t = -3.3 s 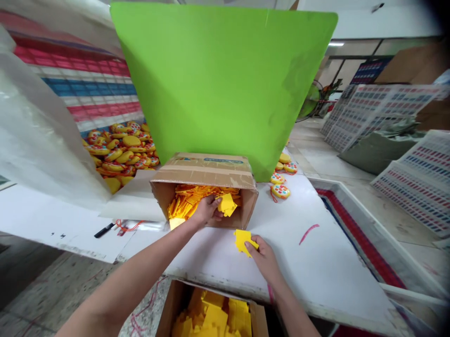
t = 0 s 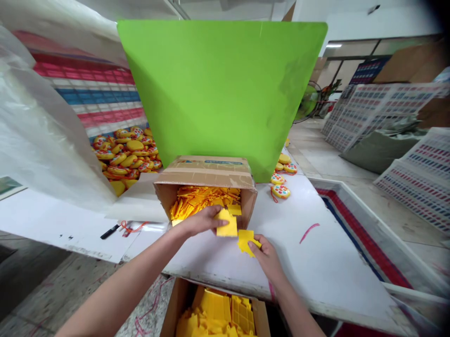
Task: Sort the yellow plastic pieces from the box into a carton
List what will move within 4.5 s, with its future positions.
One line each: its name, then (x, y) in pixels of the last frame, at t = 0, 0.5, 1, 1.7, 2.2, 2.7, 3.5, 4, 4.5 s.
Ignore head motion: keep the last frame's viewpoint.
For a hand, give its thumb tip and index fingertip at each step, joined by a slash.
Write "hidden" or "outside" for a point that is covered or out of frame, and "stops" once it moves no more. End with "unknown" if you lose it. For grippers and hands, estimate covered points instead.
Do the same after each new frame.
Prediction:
stack of yellow plastic pieces: (247, 242) (246, 241) (246, 241) (246, 242) (245, 241) (248, 241) (240, 309) hidden hidden
right hand: (250, 241)/(248, 240) (249, 241)/(247, 240) (249, 242)/(248, 241) (249, 242)/(248, 241) (249, 241)/(247, 240) (249, 241)/(248, 240) (251, 311)/(239, 290) (246, 289)/(237, 281) (248, 269)/(242, 265)

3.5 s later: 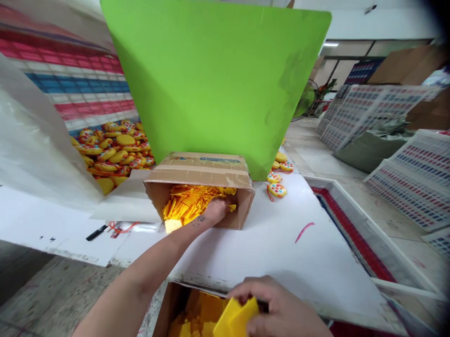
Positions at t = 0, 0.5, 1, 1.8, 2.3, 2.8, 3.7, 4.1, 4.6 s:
bunch of yellow plastic pieces: hidden hidden (226, 198) (202, 303) hidden hidden hidden hidden hidden
flat yellow plastic piece: hidden hidden hidden hidden hidden hidden hidden (206, 202) (216, 216)
left hand: (229, 208)/(231, 207) (233, 189)/(236, 189) (229, 197)/(226, 198) (207, 299)/(213, 285) (155, 226)/(154, 220) (170, 228)/(162, 217) (183, 228)/(168, 216) (177, 228)/(166, 216) (168, 238)/(163, 225)
right hand: (246, 320)/(234, 296) (241, 295)/(232, 286) (244, 273)/(237, 268) (216, 235)/(212, 229) (171, 220)/(166, 209) (197, 218)/(190, 212) (199, 197)/(199, 192) (205, 194)/(205, 190) (217, 207)/(216, 201)

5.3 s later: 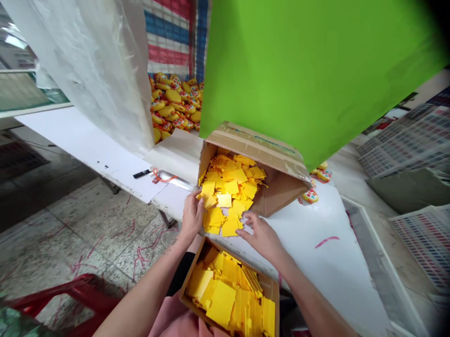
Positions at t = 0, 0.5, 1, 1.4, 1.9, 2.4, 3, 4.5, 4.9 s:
flat yellow plastic piece: (231, 227) (253, 233) hidden hidden hidden hidden hidden hidden hidden
bunch of yellow plastic pieces: hidden (212, 222) (212, 222) (212, 222) (212, 222) (214, 229) (228, 245) hidden hidden
flat yellow plastic piece: hidden hidden hidden hidden (233, 213) (233, 213) (233, 213) (246, 273) hidden
left hand: (202, 200)/(202, 192) (200, 199)/(200, 193) (199, 199)/(199, 193) (199, 200)/(199, 193) (200, 199)/(200, 193) (200, 199)/(200, 193) (199, 199)/(200, 193) (213, 205)/(204, 190) (210, 201)/(208, 188)
right hand: (241, 232)/(244, 220) (259, 236)/(258, 237) (217, 230)/(212, 214) (224, 220)/(216, 211) (234, 237)/(225, 224) (218, 236)/(209, 220) (238, 238)/(228, 223) (246, 287)/(242, 262) (239, 254)/(234, 244)

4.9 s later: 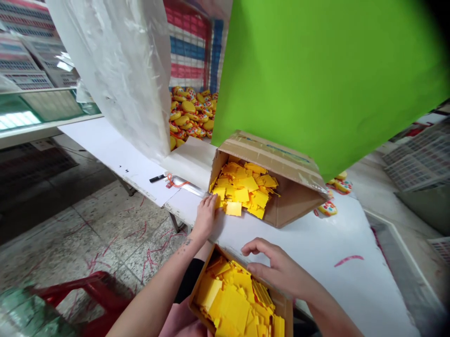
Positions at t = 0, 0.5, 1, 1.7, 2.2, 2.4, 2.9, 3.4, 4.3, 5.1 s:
flat yellow plastic piece: (219, 203) (218, 203) (235, 276) hidden hidden hidden hidden hidden hidden hidden
bunch of yellow plastic pieces: hidden hidden hidden (233, 214) (252, 230) (239, 276) hidden hidden hidden hidden
flat yellow plastic piece: hidden hidden hidden hidden (232, 218) (232, 218) (227, 211) (219, 206) hidden hidden
left hand: (220, 207)/(219, 194) (212, 196)/(217, 192) (235, 272)/(246, 260) (205, 215)/(207, 212) (214, 210)/(216, 206) (219, 211)/(218, 204) (228, 217)/(223, 198) (217, 213)/(221, 200) (237, 278)/(248, 267) (220, 213)/(223, 204)
right hand: (250, 265)/(245, 253) (249, 244)/(245, 238) (227, 216)/(216, 204) (237, 206)/(230, 197) (254, 224)/(252, 227) (243, 263)/(240, 265) (246, 220)/(241, 216) (236, 209)/(236, 195) (237, 200)/(235, 199) (255, 282)/(245, 260)

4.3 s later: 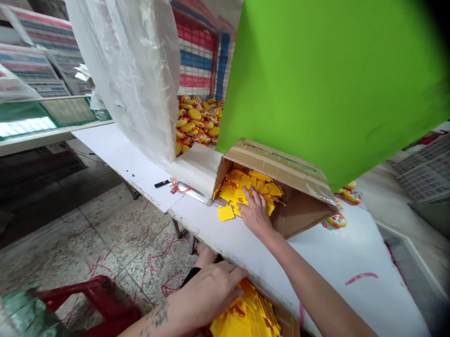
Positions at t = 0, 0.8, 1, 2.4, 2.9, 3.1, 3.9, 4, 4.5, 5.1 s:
flat yellow plastic piece: hidden hidden hidden (249, 258) (261, 258) (263, 256) (254, 241) (249, 240) (255, 256) hidden
flat yellow plastic piece: hidden hidden hidden hidden hidden (250, 224) (250, 224) (240, 237) (247, 251) hidden
left hand: (241, 292)/(252, 281) (223, 221)/(227, 212) (222, 220)/(225, 210) (225, 219)/(226, 210) (240, 213)/(247, 209) (237, 205)/(245, 202) (230, 221)/(234, 218) (227, 216)/(230, 210) stops
right hand: (241, 208)/(238, 207) (260, 299)/(249, 274) (248, 237)/(243, 222) (250, 265)/(245, 243) (260, 260)/(258, 251) (262, 254)/(262, 249) (251, 241)/(252, 240) (246, 241)/(247, 239) (250, 257)/(255, 255) (258, 225)/(260, 212)

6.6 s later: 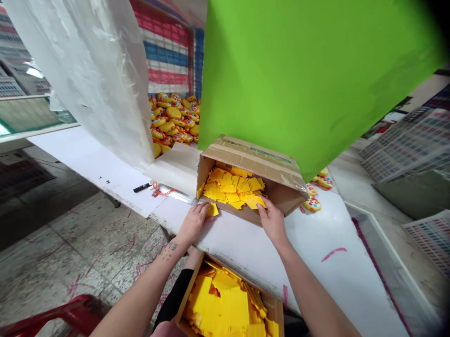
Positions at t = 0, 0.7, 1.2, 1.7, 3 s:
flat yellow plastic piece: (253, 201) (238, 244) hidden hidden hidden
right hand: (258, 205)/(257, 196) (246, 243)/(239, 227) (234, 233)/(226, 223) (240, 206)/(235, 203) (241, 242)/(232, 230)

